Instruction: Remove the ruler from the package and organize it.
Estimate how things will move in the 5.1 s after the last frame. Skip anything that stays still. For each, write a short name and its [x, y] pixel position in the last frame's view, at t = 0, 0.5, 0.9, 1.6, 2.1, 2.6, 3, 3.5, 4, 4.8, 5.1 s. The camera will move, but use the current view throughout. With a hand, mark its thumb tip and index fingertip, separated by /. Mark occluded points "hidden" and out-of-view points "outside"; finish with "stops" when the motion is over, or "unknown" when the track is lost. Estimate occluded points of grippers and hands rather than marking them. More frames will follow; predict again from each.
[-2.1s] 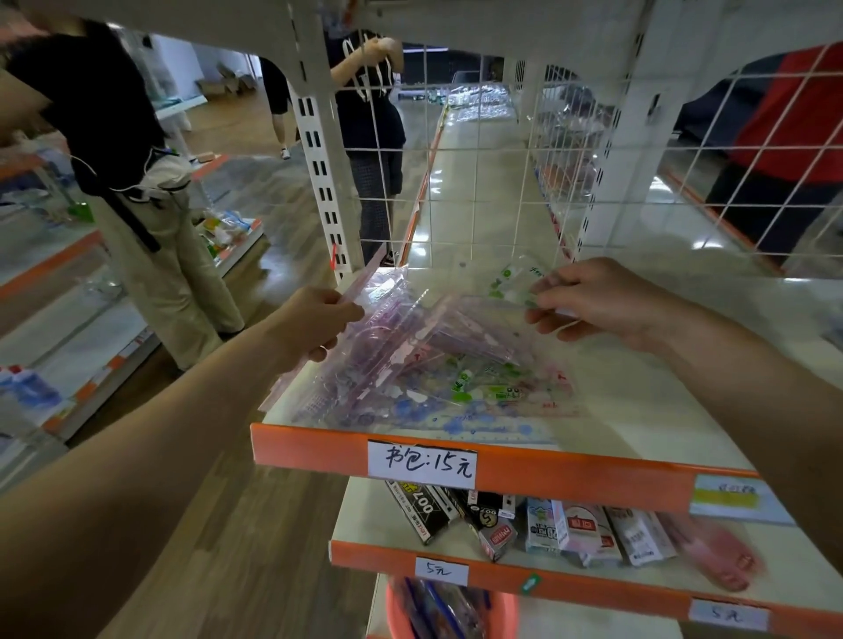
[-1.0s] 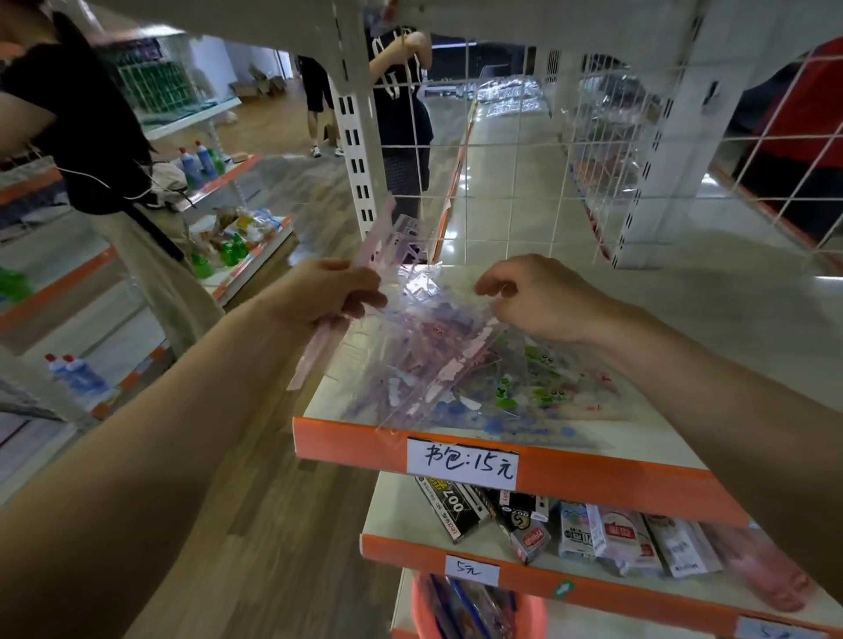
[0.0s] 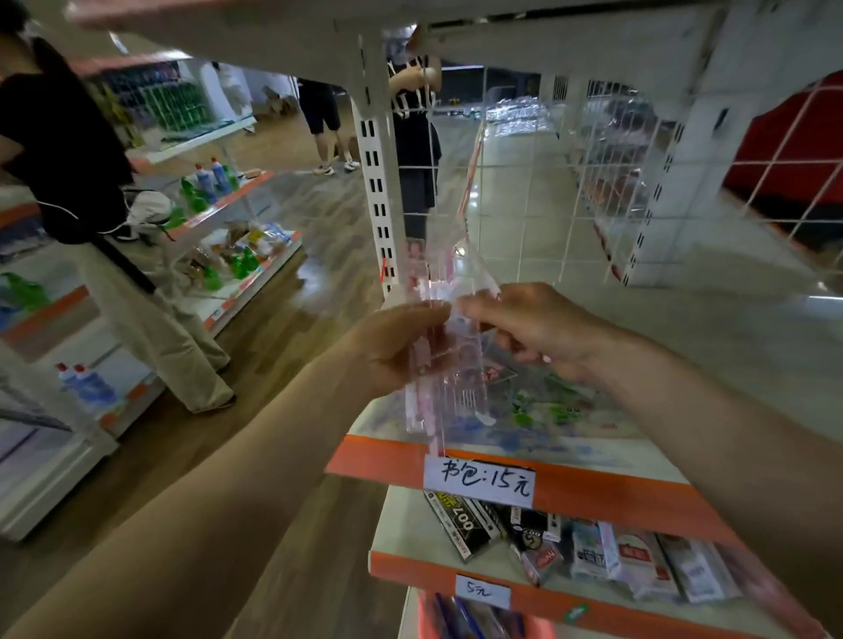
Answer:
bundle of packaged rulers: [424, 349] [419, 271] [330, 330] [374, 305] [318, 349] [339, 356] [399, 298] outside outside outside outside
left hand: [452, 315]/[456, 316] [422, 221]/[488, 252] [352, 289]/[351, 298] [406, 258]/[411, 275] [348, 317]/[344, 319] [377, 327]/[377, 331] [434, 269]/[428, 269] outside outside outside outside
right hand: [458, 305]/[472, 321] [425, 272]/[423, 289] [482, 386]/[437, 364] [403, 280]/[407, 302] [458, 364]/[458, 355] [562, 317]/[556, 314] [616, 367]/[612, 381] outside outside outside outside

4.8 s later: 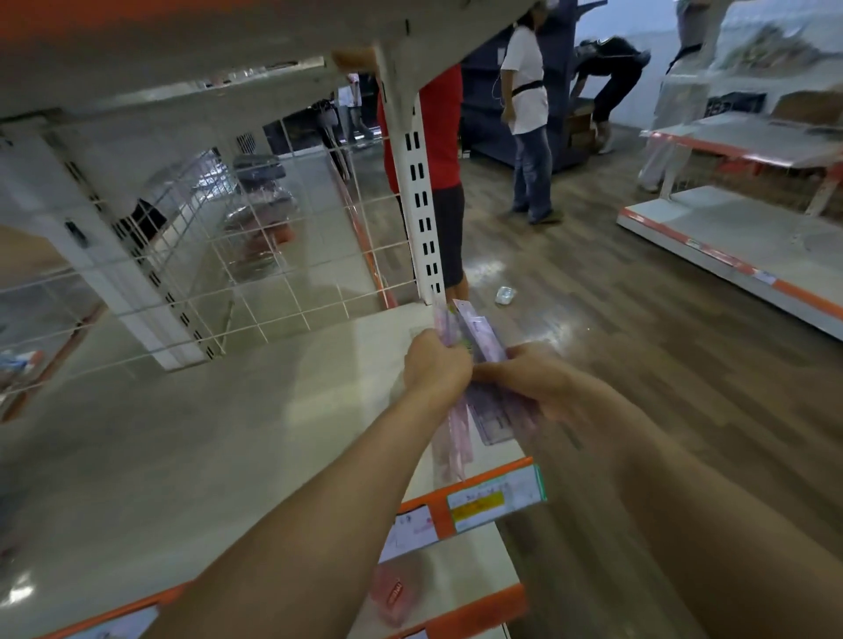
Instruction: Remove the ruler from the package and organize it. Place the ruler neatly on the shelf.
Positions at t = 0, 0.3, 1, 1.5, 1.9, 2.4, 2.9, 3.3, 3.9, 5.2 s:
bundle of packaged rulers: [452, 395] [459, 391] [293, 370] [271, 359] [273, 408] [275, 405] [276, 413] [271, 418] [283, 421] [275, 419]
clear ruler with purple markings: hidden hidden hidden hidden hidden hidden [185, 447] [402, 408] [380, 420] [289, 465]
left hand: [457, 341]/[451, 344] [462, 349]/[469, 345] [349, 365]/[329, 347] [322, 380]/[322, 374] [306, 403]/[315, 398] [309, 402]/[326, 398] [310, 396]/[313, 405] [305, 392]/[305, 399] [305, 402]/[316, 392] [306, 402]/[308, 391]
right hand: [465, 372]/[482, 375] [477, 386]/[486, 385] [288, 437]/[300, 368] [277, 458]/[287, 394] [304, 407]/[311, 430] [325, 411]/[312, 408] [323, 410]/[314, 411] [460, 395]/[456, 402] [434, 381]/[433, 389] [345, 405]/[340, 422]

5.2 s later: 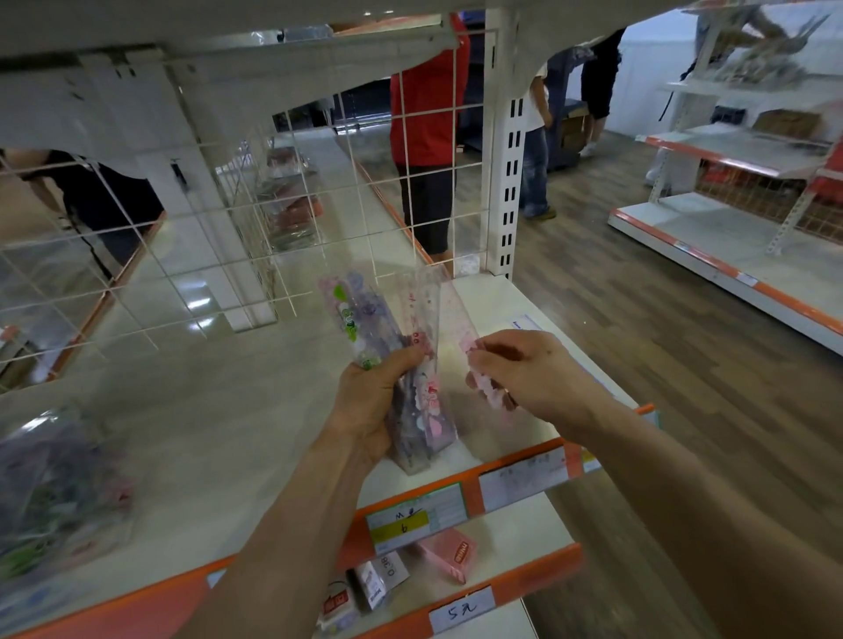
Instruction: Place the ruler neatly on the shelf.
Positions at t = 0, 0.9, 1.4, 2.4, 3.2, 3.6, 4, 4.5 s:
bundle of packaged rulers: [393, 369] [389, 368] [388, 369] [395, 371] [398, 371] [375, 380] [385, 375] [374, 380]
pink patterned ruler: [424, 316] [415, 332] [417, 333] [501, 340] [474, 335] stops
blue patterned ruler: hidden hidden hidden hidden hidden [440, 335] [435, 360] [455, 384]
left hand: [424, 353]/[423, 343] [414, 348]/[425, 337] [426, 351]/[432, 344] [422, 350]/[422, 350] [429, 354]/[431, 350] [395, 347]/[395, 349] [417, 342]/[418, 348] [397, 343]/[396, 346]
right hand: [473, 354]/[467, 370] [484, 370]/[498, 363] [419, 367]/[436, 360] [525, 360]/[520, 361] [459, 362]/[460, 369] [441, 379]/[452, 380] [441, 373]/[439, 374] [465, 391]/[457, 369]

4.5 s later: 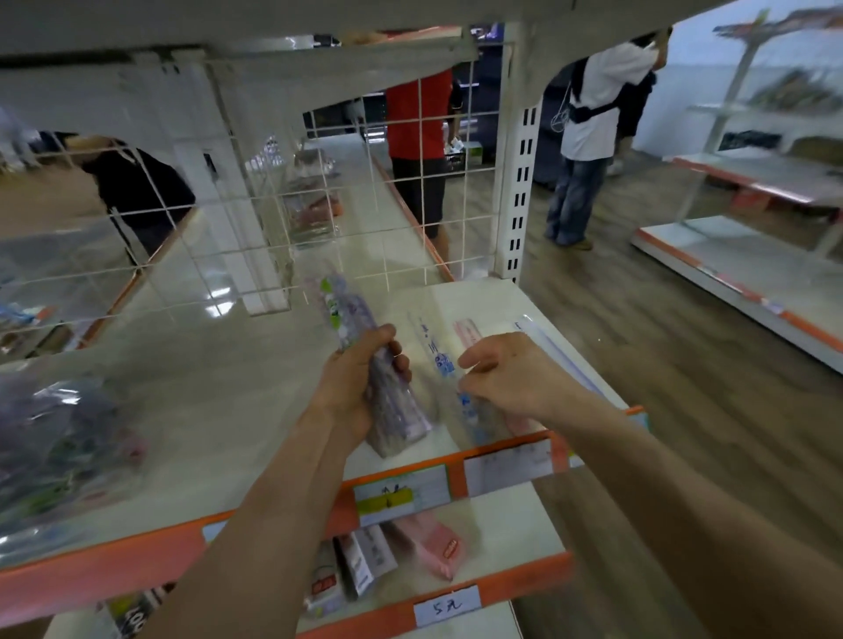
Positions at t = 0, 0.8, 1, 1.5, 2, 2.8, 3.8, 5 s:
bundle of packaged rulers: [373, 365] [378, 369] [377, 371] [381, 372] [380, 368] [382, 369] [382, 360] [346, 370]
pink patterned ruler: [470, 335] [486, 351] [487, 350] [482, 350] [495, 346] [484, 334] stops
pink patterned ruler: [473, 335] [493, 349] [495, 349] [489, 347] [499, 343] [487, 334] stops
blue patterned ruler: [450, 375] [457, 385] [457, 385] [457, 385] [457, 385] [444, 361] [459, 407] [459, 407]
green patterned ruler: hidden hidden hidden hidden hidden hidden [412, 350] [389, 364]
left hand: [398, 332]/[396, 334] [404, 337]/[398, 341] [405, 337]/[399, 342] [407, 339]/[402, 344] [408, 339]/[403, 343] [390, 328]/[411, 333] [416, 336]/[422, 335] [378, 355]/[378, 345]
right hand: [459, 382]/[454, 362] [509, 367]/[509, 365] [504, 367]/[508, 363] [488, 357]/[499, 351] [504, 343]/[506, 335] [442, 367]/[457, 358] [404, 384]/[422, 371] [394, 353]/[393, 341]

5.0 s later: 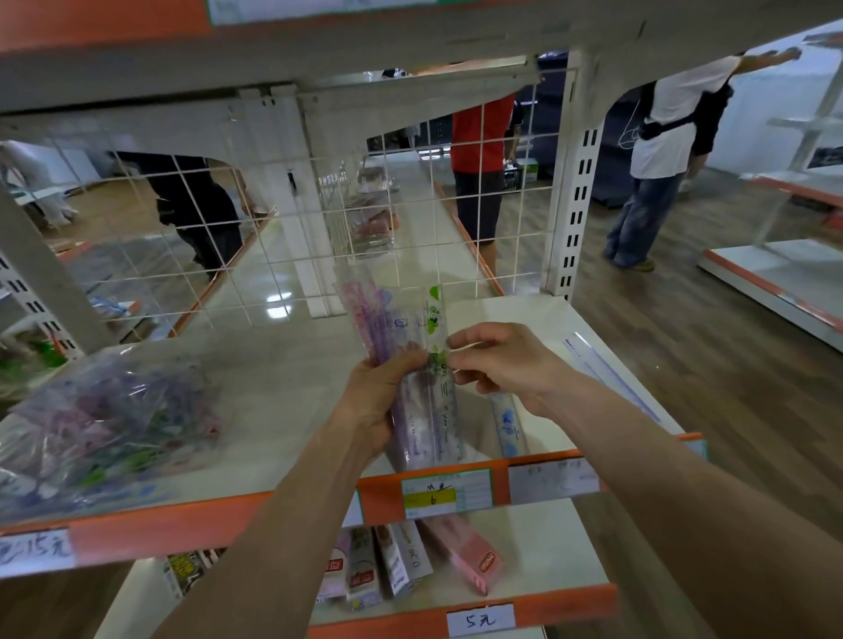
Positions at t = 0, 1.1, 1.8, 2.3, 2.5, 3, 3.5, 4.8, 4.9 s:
bundle of packaged rulers: [399, 372] [359, 360] [381, 360] [384, 359] [382, 358] [384, 357] [445, 361] [476, 360] [478, 360]
blue patterned ruler: [506, 419] [506, 419] [502, 380] [510, 369] [571, 409] stops
green patterned ruler: [440, 369] [463, 376] [466, 401] [466, 401] [466, 401] [465, 380] hidden hidden hidden
clear ruler with purple markings: hidden [408, 371] [430, 373] [435, 372] [433, 369] [436, 371] [501, 371] [620, 342] [622, 344]
left hand: [430, 360]/[430, 350] [382, 351]/[383, 346] [407, 352]/[408, 349] [411, 352]/[412, 348] [410, 349]/[411, 345] [410, 346]/[411, 341] [478, 350]/[477, 345] [514, 340]/[511, 344] [517, 341]/[513, 344]
right hand: [445, 358]/[445, 348] [464, 361]/[463, 364] [494, 398]/[509, 396] [518, 382]/[524, 385] [490, 390]/[508, 381] [461, 418]/[474, 412] [500, 360]/[501, 386] [607, 359]/[615, 336] [609, 356]/[618, 336]

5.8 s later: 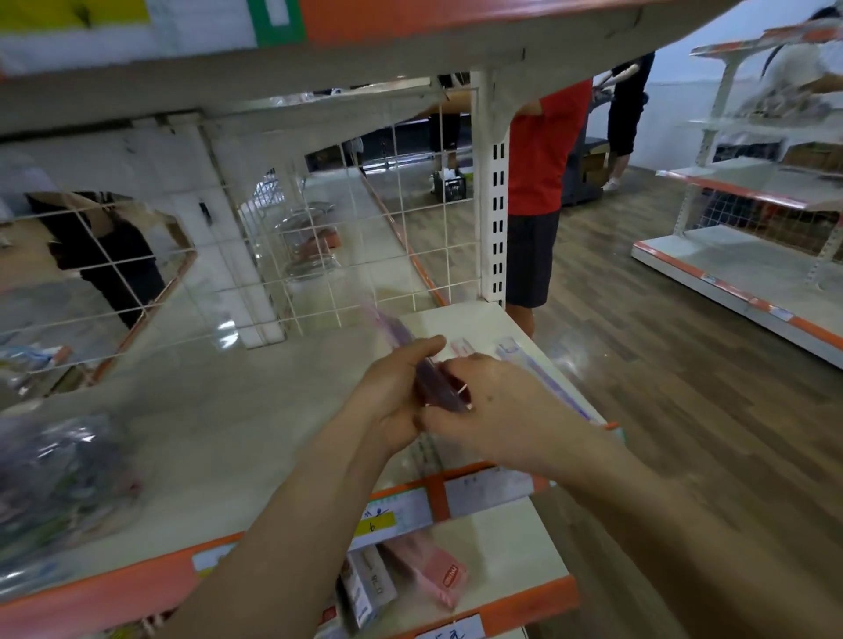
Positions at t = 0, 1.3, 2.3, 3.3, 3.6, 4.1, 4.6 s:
bundle of packaged rulers: [421, 366] [418, 376] [388, 388] [407, 389] [402, 386] [320, 394] [299, 398]
pink patterned ruler: hidden [432, 363] [502, 326] [516, 425] stops
pale pink translucent ruler: hidden hidden hidden hidden [412, 349] [415, 321] [380, 416]
left hand: [450, 344]/[454, 358] [439, 360]/[455, 357] [411, 367]/[415, 366] [428, 374]/[439, 372] [424, 374]/[436, 377] [342, 371]/[346, 376] [321, 373]/[325, 377]
right hand: [415, 402]/[441, 406] [431, 364]/[431, 376] [522, 354]/[518, 354] [451, 371]/[461, 387] [435, 384]/[436, 389] [437, 358]/[431, 362] [384, 431]/[400, 435]

